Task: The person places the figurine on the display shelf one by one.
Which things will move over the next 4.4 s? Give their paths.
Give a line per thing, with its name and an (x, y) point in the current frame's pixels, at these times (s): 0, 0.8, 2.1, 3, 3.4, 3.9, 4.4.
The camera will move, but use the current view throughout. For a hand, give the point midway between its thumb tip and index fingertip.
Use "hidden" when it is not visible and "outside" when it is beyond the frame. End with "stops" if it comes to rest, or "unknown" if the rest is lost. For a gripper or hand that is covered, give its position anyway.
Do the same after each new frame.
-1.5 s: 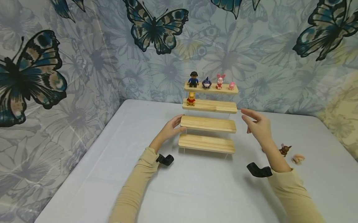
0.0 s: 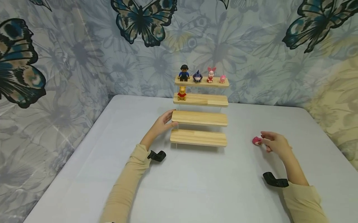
pink bear cake figurine: (257, 141) (257, 141) (254, 136) (242, 127) (234, 121) (225, 117) (217, 109)
right hand: (268, 136) (265, 139) (263, 134) (252, 124) (243, 118) (233, 113) (226, 105)

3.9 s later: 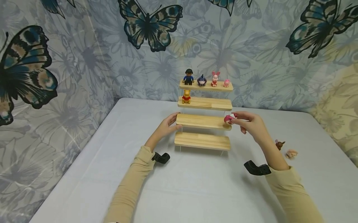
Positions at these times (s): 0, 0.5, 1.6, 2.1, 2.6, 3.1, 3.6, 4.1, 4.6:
pink bear cake figurine: (229, 120) (221, 112) (206, 103) (202, 101) stops
right hand: (237, 117) (230, 109) (214, 101) (209, 98) (209, 96) (210, 95) (228, 103) (254, 110) (268, 116)

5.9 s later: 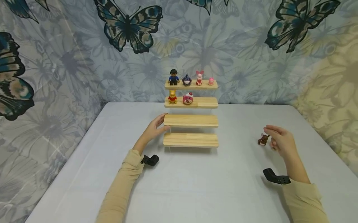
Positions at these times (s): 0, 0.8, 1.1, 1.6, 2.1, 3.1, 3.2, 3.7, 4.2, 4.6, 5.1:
brown kangaroo figurine: (263, 140) (262, 140) (263, 139) (262, 139) (259, 138) (239, 116) (236, 114) (221, 111) (210, 103) (204, 99) (202, 98)
right hand: (271, 128) (269, 133) (268, 135) (266, 136) (264, 134) (247, 111) (244, 108) (229, 106) (218, 99) (212, 93) (210, 92)

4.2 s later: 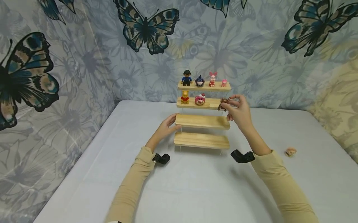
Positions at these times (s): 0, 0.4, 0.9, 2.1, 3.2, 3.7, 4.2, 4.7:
brown kangaroo figurine: (223, 104) (218, 100) (215, 99) stops
right hand: (232, 100) (225, 95) (223, 93) (220, 93) (263, 110) (292, 129) (302, 141) (298, 145)

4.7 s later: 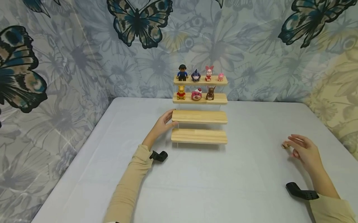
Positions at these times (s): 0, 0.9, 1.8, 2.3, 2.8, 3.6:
small beige figurine: (287, 145) (286, 143) (284, 129) (269, 121) (251, 112) (230, 97)
right hand: (295, 139) (294, 140) (289, 128) (277, 121) (257, 111) (235, 96)

